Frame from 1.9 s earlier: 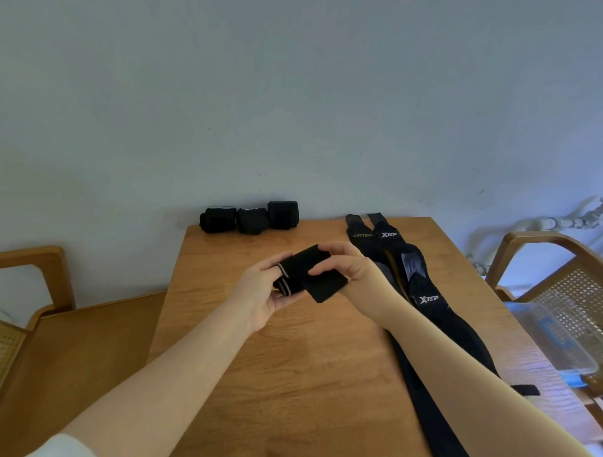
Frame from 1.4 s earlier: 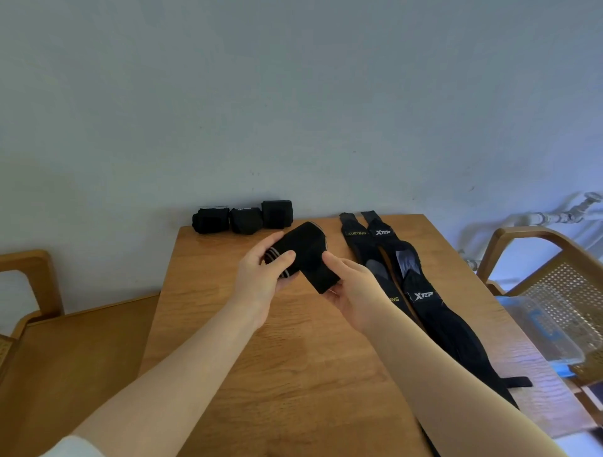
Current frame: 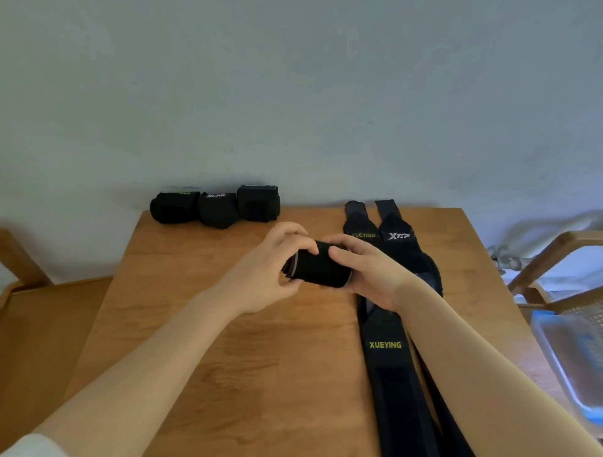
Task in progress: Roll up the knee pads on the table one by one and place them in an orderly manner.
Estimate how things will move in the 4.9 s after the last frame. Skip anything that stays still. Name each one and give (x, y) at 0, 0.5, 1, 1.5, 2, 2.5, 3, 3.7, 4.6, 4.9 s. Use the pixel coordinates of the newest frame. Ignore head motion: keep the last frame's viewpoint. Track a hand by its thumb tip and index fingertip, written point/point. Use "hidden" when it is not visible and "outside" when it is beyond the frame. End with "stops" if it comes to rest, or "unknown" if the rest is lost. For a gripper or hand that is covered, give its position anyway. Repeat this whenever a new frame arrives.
black knee wrap with white edging: (318, 265) (305, 221) (301, 204) stops
black XUEYING knee wraps with yellow logo: (385, 349) (385, 349) (385, 349) (385, 349) (392, 382) (371, 357) (363, 392) (377, 407) (381, 417) (379, 409)
left hand: (303, 279)/(323, 245) (287, 235)/(305, 207) (267, 223)/(264, 185) (349, 365)/(366, 336) (388, 377)/(378, 344) (363, 340)/(347, 316) (364, 451)/(357, 404) outside outside outside
right hand: (324, 248)/(313, 246) (304, 231)/(303, 204) (326, 224)/(307, 194) (395, 360)/(400, 335) (404, 360)/(398, 340) (379, 416)/(369, 373) (375, 400)/(352, 384) outside outside outside

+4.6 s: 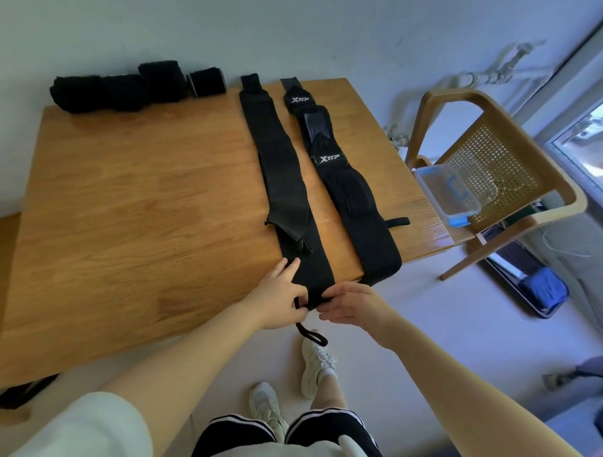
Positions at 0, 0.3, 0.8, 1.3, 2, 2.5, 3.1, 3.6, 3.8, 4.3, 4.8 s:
black XUEYING knee wraps with yellow logo: (287, 196) (287, 197) (286, 197) (286, 195) (284, 192) (283, 191) (281, 186) (278, 187) (277, 186) (274, 184) (272, 181)
left hand: (310, 308)/(307, 305) (310, 305)/(309, 310) (320, 314)/(311, 298) (316, 295)/(317, 285) (310, 287)/(308, 276) (302, 277)/(295, 274) (295, 268)/(288, 248) (292, 250)/(291, 232) (290, 243)/(292, 230) (296, 249)/(291, 235) (298, 243)/(290, 228)
right hand: (333, 303)/(321, 297) (324, 301)/(324, 301) (328, 298)/(325, 295) (325, 294)/(335, 297) (321, 278)/(319, 282) (311, 266)/(315, 266) (303, 261)/(305, 256) (305, 270)/(298, 261) (302, 257)/(295, 250) (300, 247)/(300, 242) (299, 238)/(297, 236)

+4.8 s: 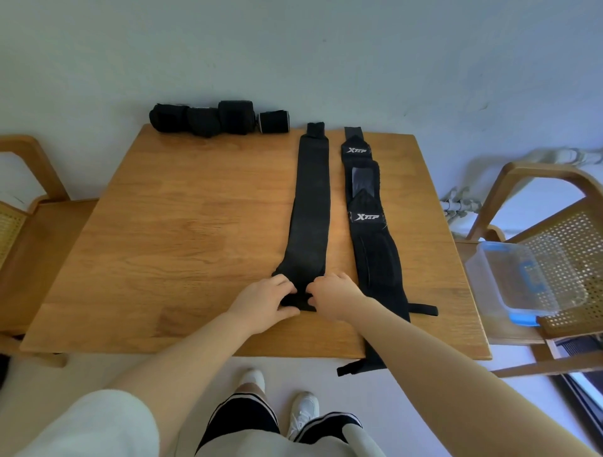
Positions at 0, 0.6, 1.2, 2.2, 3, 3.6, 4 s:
black XUEYING knee wraps with yellow logo: (310, 221) (310, 214) (311, 207) (311, 194) (304, 187) (297, 214) (290, 206)
left hand: (302, 301)/(302, 282) (296, 272)/(295, 269) (303, 265)/(302, 251) (305, 241)/(306, 226) (309, 217)/(304, 217) (289, 262)/(296, 231) (283, 238)/(284, 220)
right hand: (308, 295)/(308, 291) (304, 286)/(307, 268) (307, 264)/(312, 263) (307, 237)/(308, 231) (309, 234)/(309, 217) (296, 242)/(310, 249) (290, 245)/(290, 222)

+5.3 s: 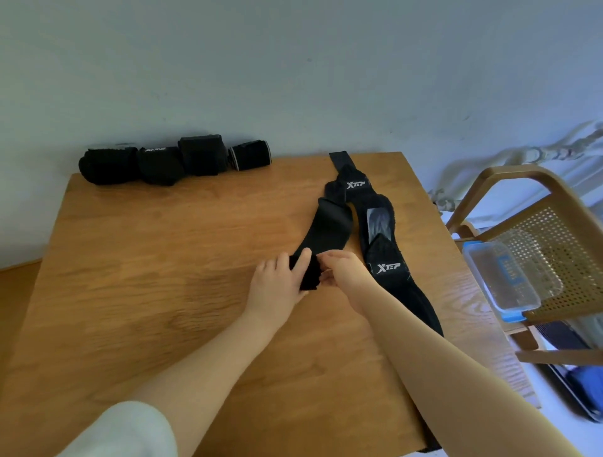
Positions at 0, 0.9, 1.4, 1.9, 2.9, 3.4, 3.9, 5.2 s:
black XUEYING knee wraps with yellow logo: (316, 250) (272, 308) (307, 283) (319, 289) (274, 307) (257, 352) (245, 359) (234, 365)
left hand: (309, 288)/(302, 245) (264, 321)/(258, 293) (302, 286)/(282, 264) (321, 295)/(306, 264) (270, 299)/(257, 290) (245, 344)/(231, 324) (231, 362)/(228, 334) (220, 371)/(225, 341)
right hand: (323, 258)/(312, 257) (284, 293)/(282, 280) (329, 293)/(335, 285) (336, 283)/(328, 264) (292, 296)/(281, 284) (257, 346)/(253, 324) (259, 363)/(253, 331) (239, 353)/(256, 333)

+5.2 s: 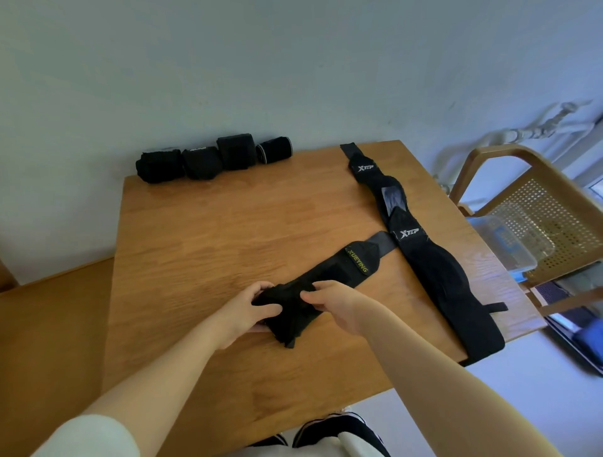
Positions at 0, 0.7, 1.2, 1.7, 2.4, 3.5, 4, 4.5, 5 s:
black XUEYING knee wraps with yellow logo: (293, 307) (293, 289) (322, 262) (361, 249) (396, 227) (397, 246) (399, 226) (403, 229) (387, 228)
left hand: (285, 309)/(283, 290) (288, 305)/(287, 269) (317, 260)/(312, 256) (365, 265)/(365, 228) (400, 245)/(395, 205) (389, 241)/(390, 222) (398, 235)/(408, 216) (383, 209)/(397, 241) (388, 229)/(381, 209)
right hand: (297, 294)/(305, 285) (293, 276)/(291, 291) (321, 272)/(319, 244) (369, 238)/(356, 245) (405, 209)/(390, 209) (408, 249)/(419, 238) (400, 200)/(390, 199) (406, 198)/(401, 193) (393, 219)/(399, 222)

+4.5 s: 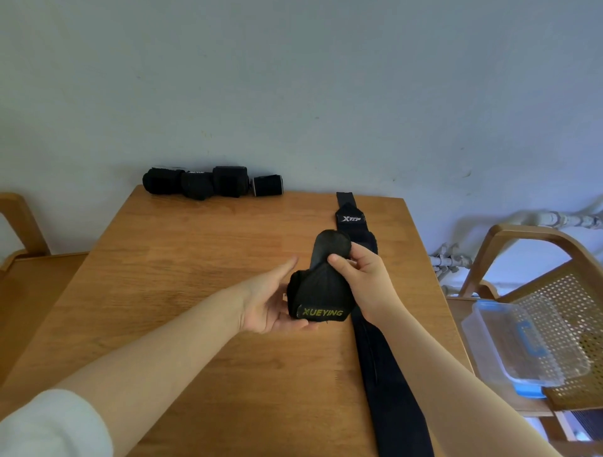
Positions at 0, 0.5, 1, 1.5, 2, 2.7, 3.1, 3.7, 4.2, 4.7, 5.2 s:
black XUEYING knee wraps with yellow logo: (321, 287) (311, 282) (304, 296) (283, 248) (285, 208) (291, 189) (303, 185) stops
black XTEP knee wraps with white logo: (370, 335) (370, 335) (370, 335) (370, 335) (370, 335) (370, 335) (370, 335) (370, 335) (383, 282) (395, 285) (357, 252)
left hand: (303, 261)/(318, 299) (308, 283)/(311, 261) (300, 284)/(300, 274) (284, 233)/(285, 237) (279, 196)/(279, 206) (267, 187)/(273, 168) (261, 188)/(275, 175) (307, 238)/(315, 221) (359, 297)/(360, 275) (356, 272)/(350, 268) (336, 290)/(340, 254)
right hand: (328, 255)/(323, 249) (319, 274)/(324, 279) (302, 273)/(306, 269) (284, 256)/(276, 226) (299, 189)/(301, 193) (296, 198)/(294, 180) (301, 196)/(305, 173) (349, 248)/(362, 234) (372, 297)/(382, 290) (363, 298)/(355, 273) (337, 285)/(336, 251)

